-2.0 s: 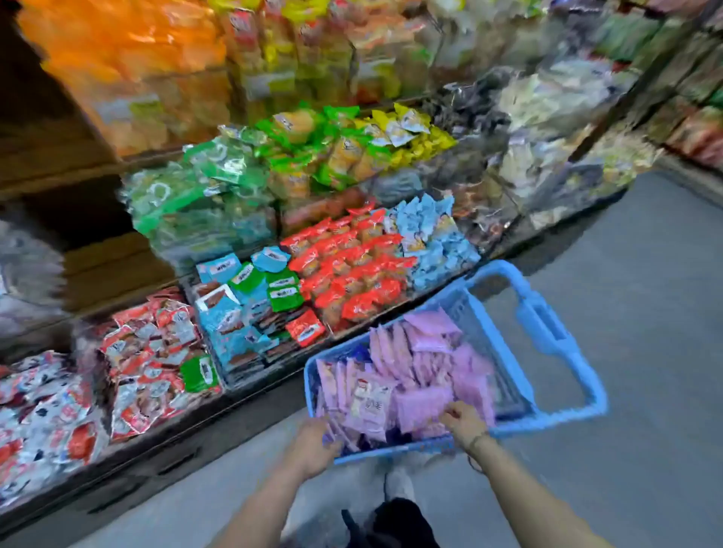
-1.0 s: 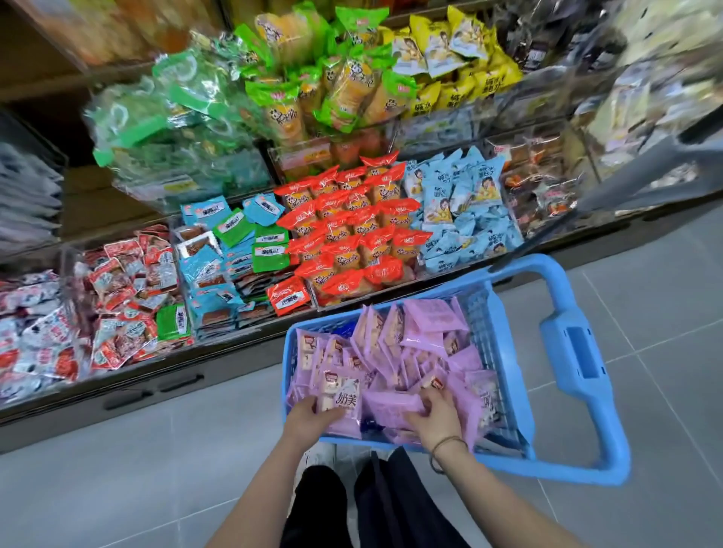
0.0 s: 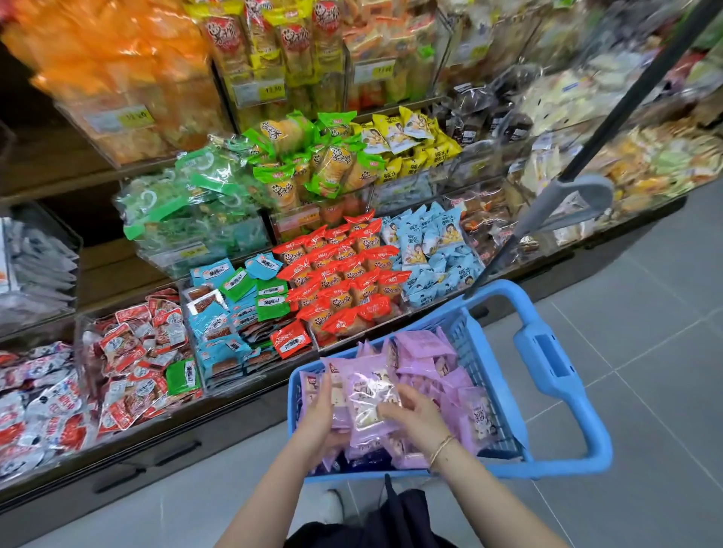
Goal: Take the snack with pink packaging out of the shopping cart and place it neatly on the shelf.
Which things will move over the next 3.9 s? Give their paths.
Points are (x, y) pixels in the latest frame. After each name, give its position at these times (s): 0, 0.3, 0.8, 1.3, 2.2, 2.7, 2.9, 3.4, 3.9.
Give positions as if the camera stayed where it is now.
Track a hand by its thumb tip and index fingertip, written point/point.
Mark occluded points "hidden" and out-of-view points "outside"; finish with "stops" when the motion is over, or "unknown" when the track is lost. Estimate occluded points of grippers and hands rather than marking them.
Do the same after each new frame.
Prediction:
pink snack packet: (337, 393) (344, 393) hidden hidden hidden hidden hidden hidden (81, 482)
pink snack packet: (369, 395) (383, 430) (378, 418) (355, 432) hidden hidden hidden hidden hidden
pink snack packet: hidden hidden hidden (443, 410) (381, 417) (352, 447) (339, 461) (298, 449) (96, 464)
pink snack packet: hidden hidden hidden hidden hidden hidden hidden (349, 394) (109, 478)
left hand: (331, 369)/(348, 381) (333, 370)/(341, 386) (381, 431)/(373, 414) (348, 418)/(347, 423) (393, 420)/(351, 403) (358, 452)/(340, 439) (348, 467)/(336, 459) (304, 454)/(305, 452) (91, 482)/(136, 464)
right hand: (377, 407)/(383, 385) (400, 420)/(381, 389) (423, 378)/(434, 360) (447, 429)/(448, 411) (391, 426)/(393, 439) (454, 427)/(482, 427) (464, 432)/(487, 424) (376, 411)/(357, 381) (164, 455)/(181, 414)

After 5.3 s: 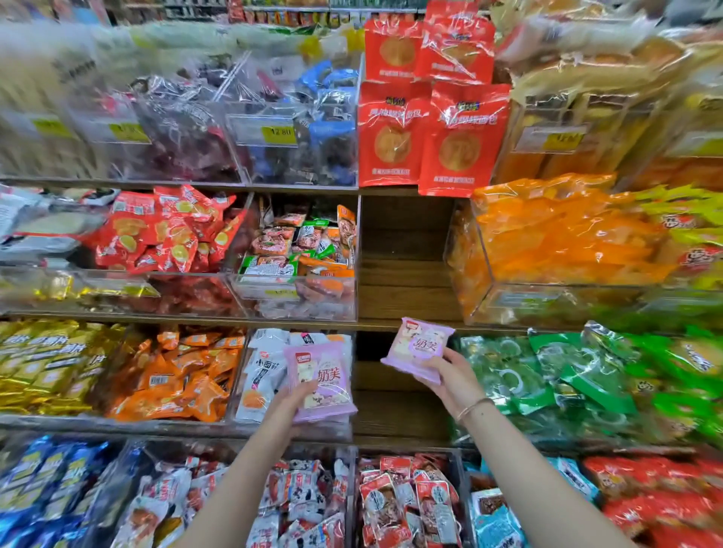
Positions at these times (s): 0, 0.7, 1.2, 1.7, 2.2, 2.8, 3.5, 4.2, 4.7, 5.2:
pink snack packet: hidden hidden hidden hidden (310, 385) (310, 384) (310, 383) (309, 382) (316, 381) (408, 324)
pink snack packet: (320, 380) (311, 382) (311, 378) (315, 375) (390, 346) (429, 302) (424, 264) stops
pink snack packet: (418, 348) (384, 282) (383, 263) stops
left hand: (320, 380)/(313, 380) (302, 379)/(289, 385) (309, 384)/(300, 385) (309, 374)/(298, 382) (313, 376)/(302, 393) (313, 378)/(303, 389) (312, 378)/(309, 385) (312, 378)/(310, 383) (283, 368)/(306, 388) (286, 372)/(302, 389)
right hand: (418, 361)/(416, 346) (386, 296)/(399, 287) (380, 275)/(397, 268) (335, 364)/(351, 350) (396, 354)/(399, 352) (415, 332)/(442, 306) (399, 285)/(408, 274) (390, 301)/(396, 294) (324, 385)/(331, 383) (426, 335)/(421, 334)

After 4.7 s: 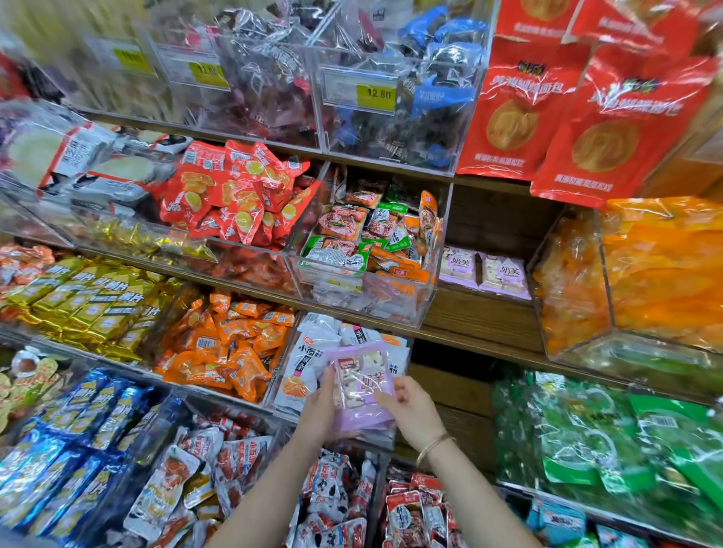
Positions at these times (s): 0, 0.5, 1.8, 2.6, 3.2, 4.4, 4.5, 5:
pink snack packet: hidden (357, 393) (395, 396) (513, 322) (509, 315) (516, 326) stops
pink snack packet: (364, 386) (480, 346) (453, 306) stops
left hand: (331, 364)/(351, 390) (333, 368)/(346, 388) (377, 380)/(373, 405) (380, 411)/(373, 414) (380, 411)/(373, 413) outside outside outside
right hand: (373, 394)/(380, 392) (500, 364)/(494, 361) (403, 413)/(411, 406) (514, 358)/(545, 351) (486, 355)/(496, 324) outside outside outside

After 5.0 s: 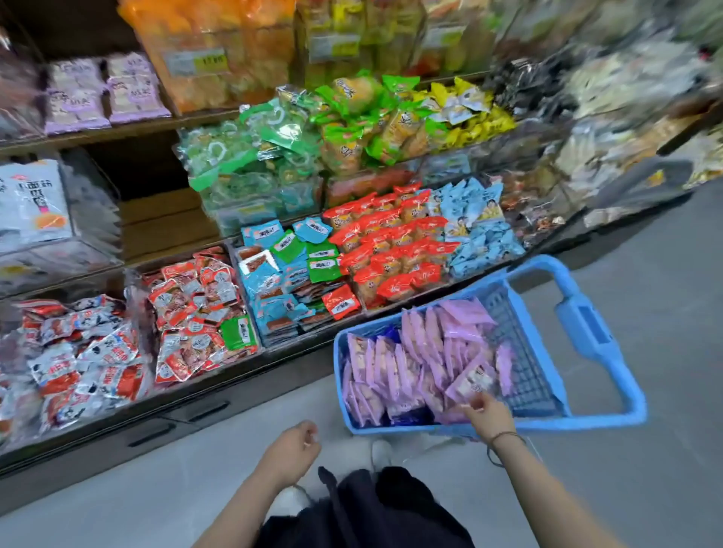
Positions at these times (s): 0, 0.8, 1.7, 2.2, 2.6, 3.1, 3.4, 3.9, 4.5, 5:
pink snack packet: (472, 381) (472, 379) (434, 372) (412, 373) (406, 362) (424, 389) (423, 394) hidden hidden hidden
pink snack packet: hidden hidden hidden (470, 390) (464, 405) (472, 383) (457, 380) (438, 378) (389, 377) (399, 370)
pink snack packet: (504, 368) (504, 368) (504, 368) (504, 368) (504, 368) (504, 368) (504, 368) (504, 368) (498, 355) (504, 362)
left hand: (318, 440)/(319, 435) (409, 401)/(410, 364) (418, 335)/(445, 341) (420, 387)/(407, 368) (402, 359)/(398, 355) (434, 356)/(415, 364) (417, 328)/(409, 343) (456, 366)/(411, 351) (393, 365)/(397, 367) (399, 349)/(401, 356)
right hand: (465, 409)/(471, 411) (492, 388)/(488, 392) (456, 376)/(451, 368) (480, 385)/(473, 350) (478, 402)/(471, 392) (467, 367)/(463, 363) (442, 364)/(441, 333) (461, 331)/(425, 342) (493, 372)/(508, 362) (512, 366)/(507, 359)

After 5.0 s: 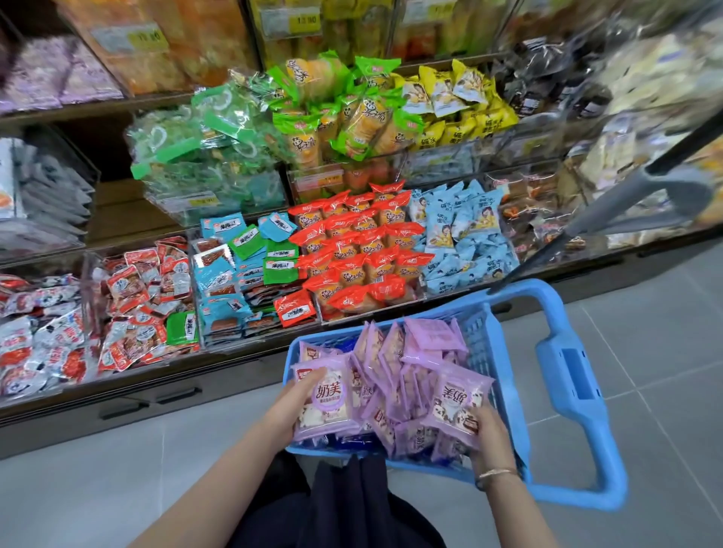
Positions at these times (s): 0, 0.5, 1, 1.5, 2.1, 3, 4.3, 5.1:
pink snack packet: (324, 397) (323, 402) (334, 419) hidden hidden hidden hidden hidden
pink snack packet: (458, 402) (370, 433) (359, 383) (354, 389) (271, 386) (262, 369) outside outside
pink snack packet: (434, 334) (434, 334) (434, 334) (434, 334) (427, 334) (405, 345) (83, 236) (53, 130)
left hand: (327, 373)/(333, 379) (315, 357)/(307, 363) (347, 353)/(346, 358) (360, 366)/(332, 355) (284, 381)/(275, 371) (272, 361)/(275, 356) outside outside
right hand: (465, 409)/(462, 400) (379, 434)/(355, 397) (363, 367)/(379, 366) (356, 366)/(376, 349) (435, 345)/(434, 323) (403, 369)/(416, 348) (116, 238)/(100, 237) (76, 131)/(91, 136)

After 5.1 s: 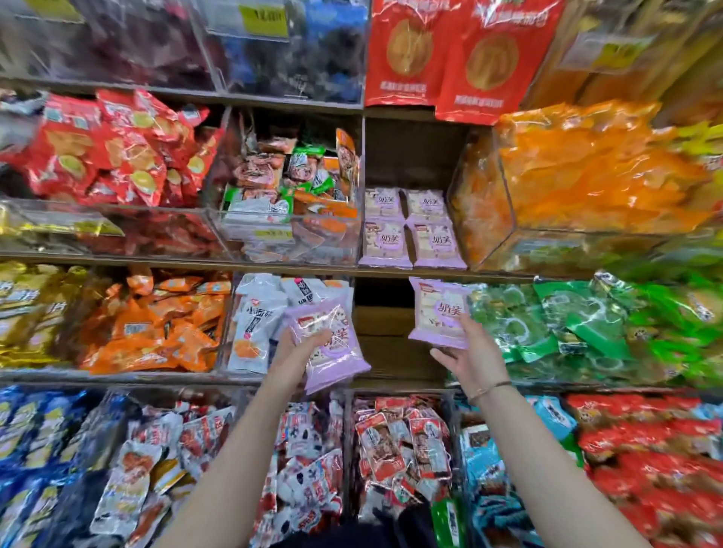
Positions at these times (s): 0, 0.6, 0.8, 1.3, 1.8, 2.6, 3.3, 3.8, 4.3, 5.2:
pink snack packet: hidden hidden hidden hidden (309, 347) (322, 343) (322, 344) (341, 330) (419, 213) (379, 237)
pink snack packet: (328, 345) (320, 336) (320, 335) (323, 339) (343, 330) (426, 199) stops
pink snack packet: (442, 313) (387, 190) (387, 194) (379, 191) stops
left hand: (331, 328)/(298, 317) (327, 336)/(315, 320) (326, 332)/(314, 314) (326, 339)/(318, 322) (323, 323)/(301, 316) (321, 323)/(305, 314) (320, 323)/(309, 311) (325, 326)/(313, 320) stops
right hand: (455, 314)/(447, 311) (395, 205)/(397, 198) (396, 206)/(400, 208) (352, 304)/(362, 298) (357, 336)/(355, 340) (435, 215)/(436, 217) (342, 329)/(354, 315) (351, 335)/(351, 328) (436, 217)/(442, 219) (386, 254)/(381, 246)

